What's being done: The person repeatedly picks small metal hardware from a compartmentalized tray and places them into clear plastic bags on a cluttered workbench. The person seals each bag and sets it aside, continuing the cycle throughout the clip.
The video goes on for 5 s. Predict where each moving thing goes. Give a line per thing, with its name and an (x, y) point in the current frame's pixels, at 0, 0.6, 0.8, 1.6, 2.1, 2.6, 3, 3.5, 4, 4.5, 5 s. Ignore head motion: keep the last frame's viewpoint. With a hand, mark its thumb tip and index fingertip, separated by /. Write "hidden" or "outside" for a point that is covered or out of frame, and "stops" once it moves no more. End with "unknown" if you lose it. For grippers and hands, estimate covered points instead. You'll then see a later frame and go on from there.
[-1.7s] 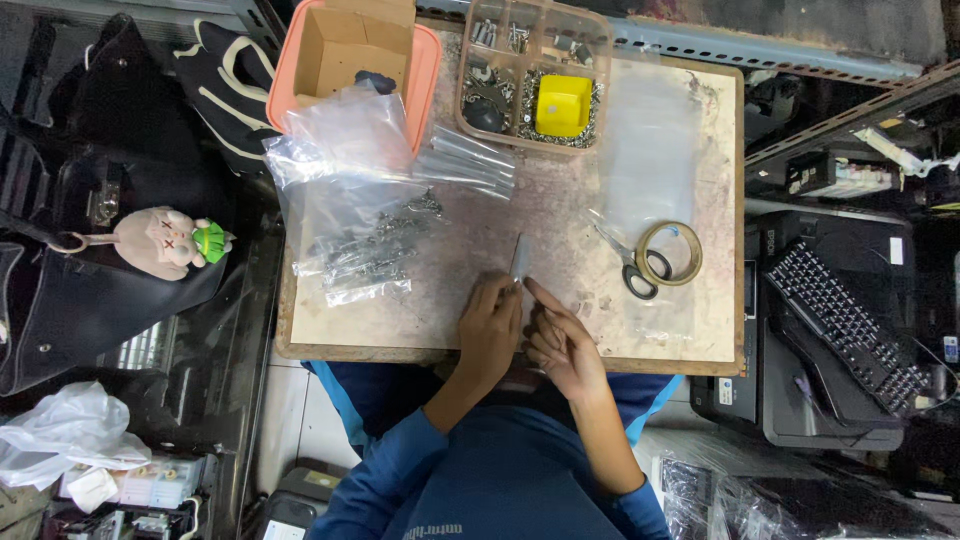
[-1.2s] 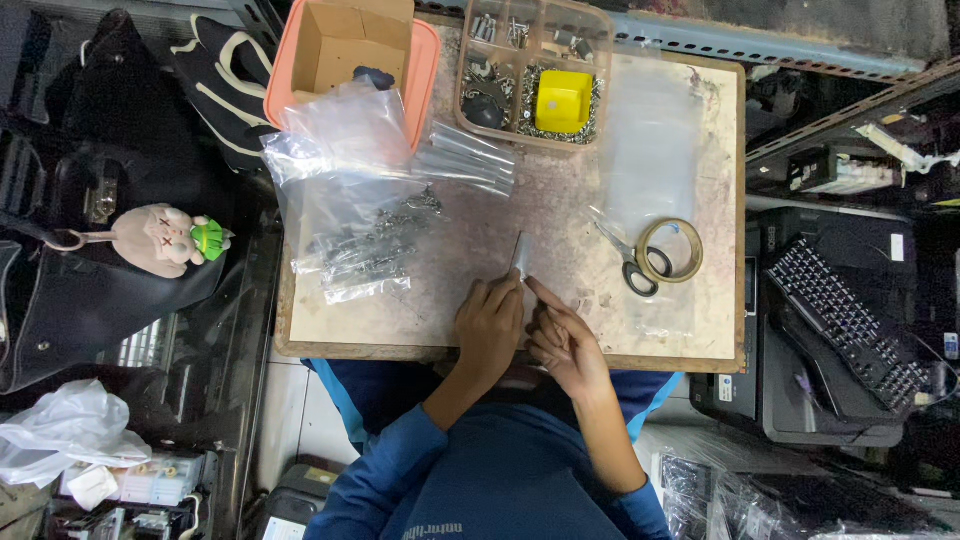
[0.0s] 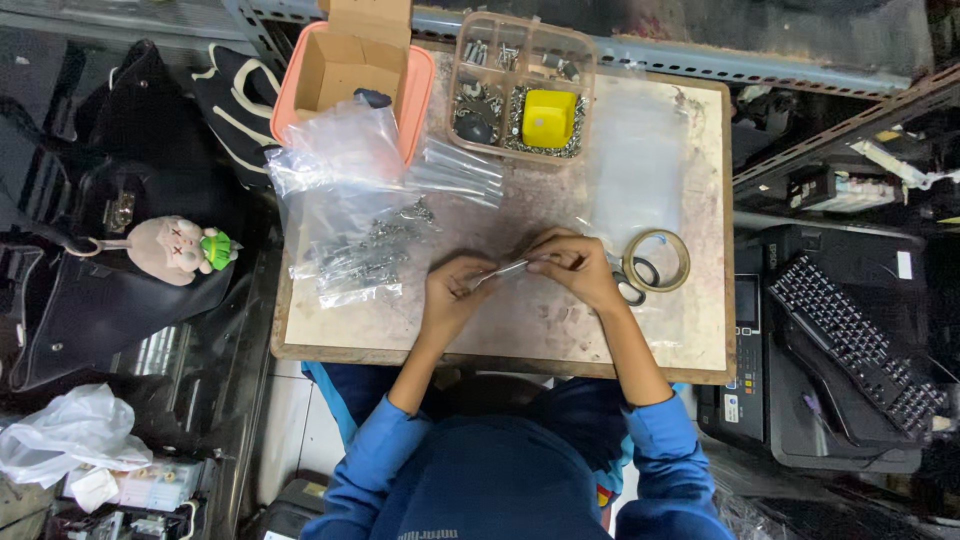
left hand: (500, 282)/(494, 262) (506, 290)/(504, 273) (505, 293)/(505, 276) (508, 291)/(512, 285) (509, 292)/(511, 286) (512, 296)/(512, 290) (512, 293)/(511, 288) (509, 292)/(510, 288) (515, 287)/(501, 270) (524, 286)/(513, 271) (519, 289)/(516, 279)
right hand: (528, 269)/(528, 254) (516, 275)/(512, 266) (517, 287)/(513, 276) (518, 275)/(513, 274) (518, 283)/(513, 280) (520, 270)/(516, 269) (516, 275)/(514, 276) (520, 284)/(515, 285) (522, 278)/(519, 274) (532, 274)/(531, 275) (524, 295)/(529, 308)

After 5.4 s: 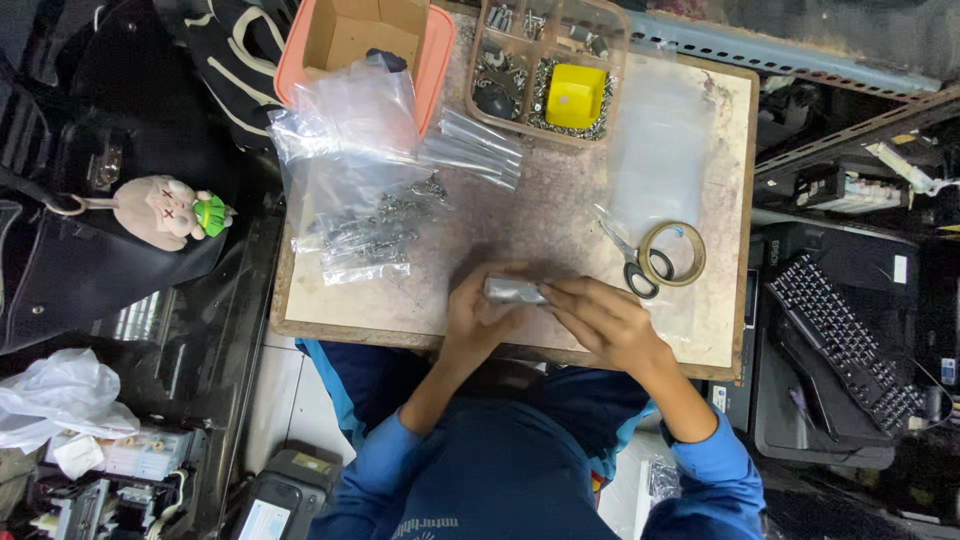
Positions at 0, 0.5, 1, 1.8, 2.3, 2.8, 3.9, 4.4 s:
rolled clear plastic packet of hardware: (518, 291) (522, 346) (536, 356) (515, 262) (470, 168) stops
clear plastic bag of screws: (386, 210) (386, 210) (386, 210) (386, 210) (386, 210) (382, 214) (506, 259) (511, 252)
left hand: (536, 306)/(528, 269) (533, 352)/(529, 334) (540, 363)/(543, 362) (491, 278)/(491, 255) (430, 250)/(434, 253) (371, 264)/(393, 267) (499, 265)/(468, 209) (500, 263)/(506, 260)
right hand: (548, 300)/(537, 294) (565, 350)/(549, 357) (537, 357)/(535, 358) (549, 269)/(549, 254) (492, 157)/(489, 145) (425, 222)/(402, 199) (520, 239)/(545, 207) (533, 279)/(537, 274)

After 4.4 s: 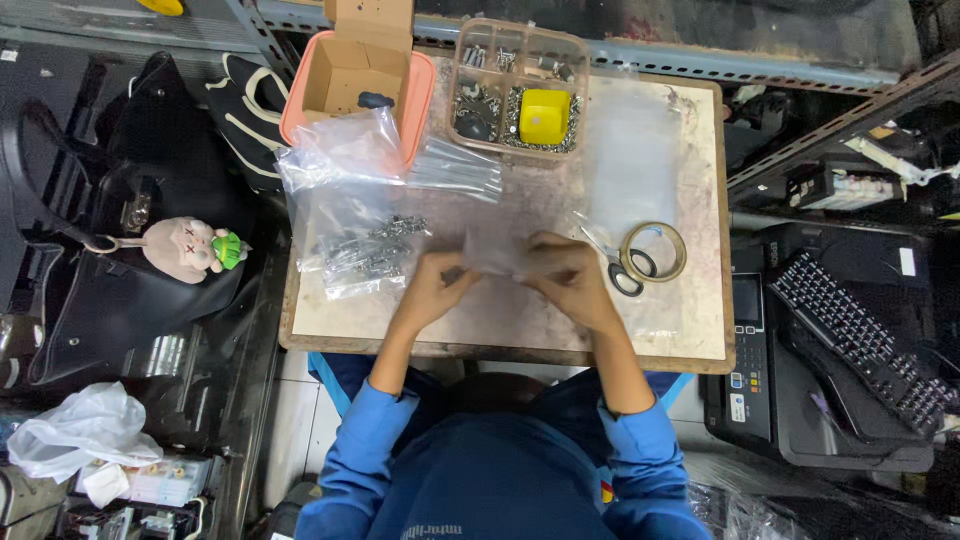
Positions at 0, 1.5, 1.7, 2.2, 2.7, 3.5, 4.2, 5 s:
clear plastic bag of screws: (495, 258) (517, 268) stops
left hand: (487, 271)/(492, 268) (506, 329)/(516, 280) (517, 316)/(520, 280) (511, 303)/(510, 275) (519, 299)/(529, 275) (485, 323)/(513, 287) (489, 291)/(484, 298) (498, 317)/(494, 290)
right hand: (513, 278)/(517, 274) (528, 324)/(529, 272) (551, 284)/(543, 278) (530, 302)/(538, 283) (550, 293)/(534, 280) (528, 312)/(525, 288) (534, 297)/(539, 296) (532, 293)/(529, 290)

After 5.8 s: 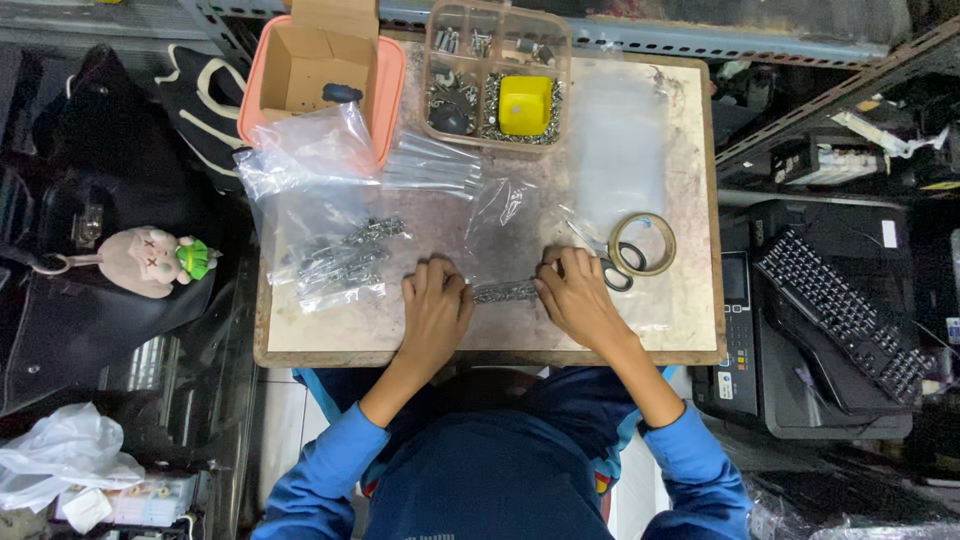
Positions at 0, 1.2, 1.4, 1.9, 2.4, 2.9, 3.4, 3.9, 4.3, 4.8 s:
left hand: (466, 291)/(459, 299) (489, 292)/(478, 290) (502, 278)/(508, 271) (499, 264)/(526, 249) (500, 266)/(514, 250) (480, 302)/(493, 286) (476, 283)/(467, 284) (490, 289)/(499, 274) (494, 279)/(476, 283) (491, 243)/(501, 220)
right hand: (536, 282)/(546, 285) (545, 292)/(544, 275) (528, 303)/(522, 290) (514, 297)/(501, 289) (511, 303)/(492, 282) (536, 298)/(530, 295) (542, 277)/(540, 270) (543, 281)/(539, 277) (544, 283)/(542, 276) (508, 290)/(495, 288)

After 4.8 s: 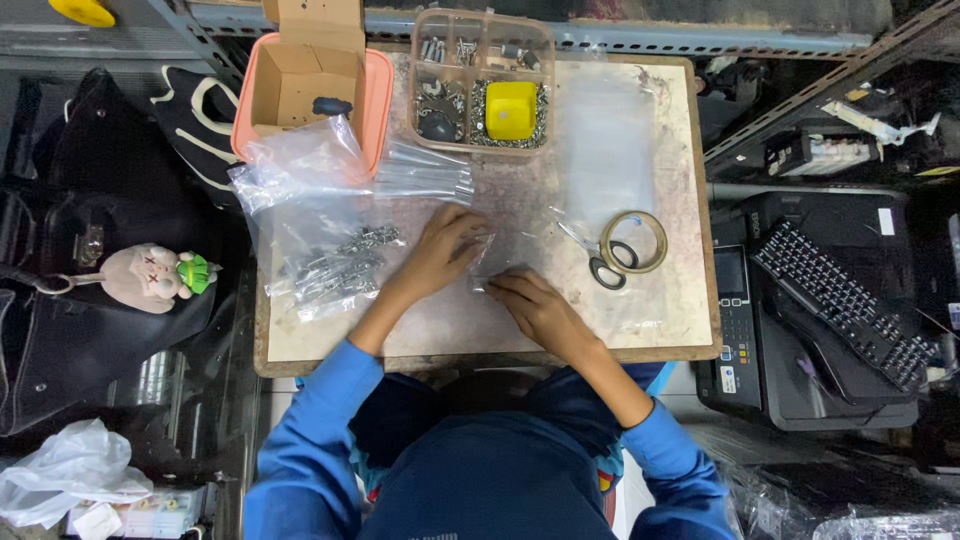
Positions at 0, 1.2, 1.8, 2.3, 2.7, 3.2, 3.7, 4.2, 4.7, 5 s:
clear plastic bag of screws: (504, 264) (502, 264) (495, 277) (490, 275) (489, 277) (493, 275) (496, 281) (499, 276) (510, 276) (509, 280)
left hand: (483, 247)/(492, 224) (480, 266)/(480, 255) (477, 281)/(491, 278) (463, 270)/(479, 264) (462, 269)/(481, 260) (474, 277)/(485, 263) (478, 305)/(486, 295) (477, 295)/(466, 288) (483, 291)/(489, 282) (482, 297)/(481, 287)
right hand: (501, 293)/(488, 291) (503, 290)/(484, 288) (494, 298)/(485, 288) (484, 296)/(474, 291) (475, 285)/(472, 278) (499, 286)/(493, 274) (515, 293)/(508, 290) (522, 283)/(521, 282) (528, 288)/(527, 279) (535, 282)/(536, 284)

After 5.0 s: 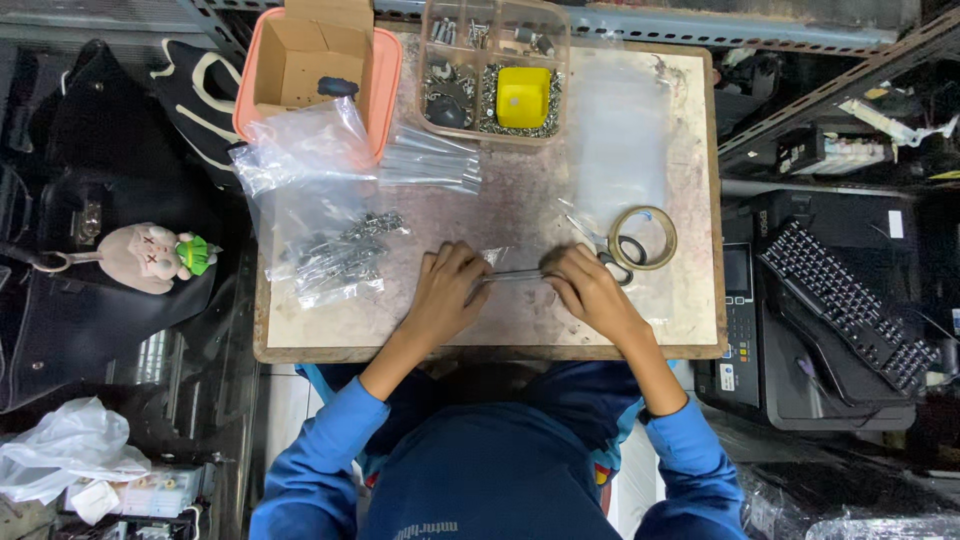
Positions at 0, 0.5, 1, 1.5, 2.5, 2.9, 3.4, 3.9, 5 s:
clear plastic bag of screws: (514, 272) (516, 269) (513, 266) (517, 268) (523, 272) (511, 252) (506, 242) stops
small strip of clear tape: hidden hidden hidden hidden hidden (601, 31) (590, 32) (585, 17) (513, 195)
left hand: (487, 288)/(486, 278) (485, 261)/(482, 244) (497, 257)/(502, 245) (505, 265)/(496, 257) (494, 278)/(507, 282) (483, 268)/(493, 264) (482, 260)/(491, 254) stops
right hand: (542, 275)/(543, 277) (543, 261)/(542, 256) (532, 268)/(526, 234) (529, 268)/(532, 252) (551, 277)/(549, 285) (576, 164)/(576, 158) (577, 42)/(570, 47) (572, 19)/(574, 19) (516, 201)/(514, 195)

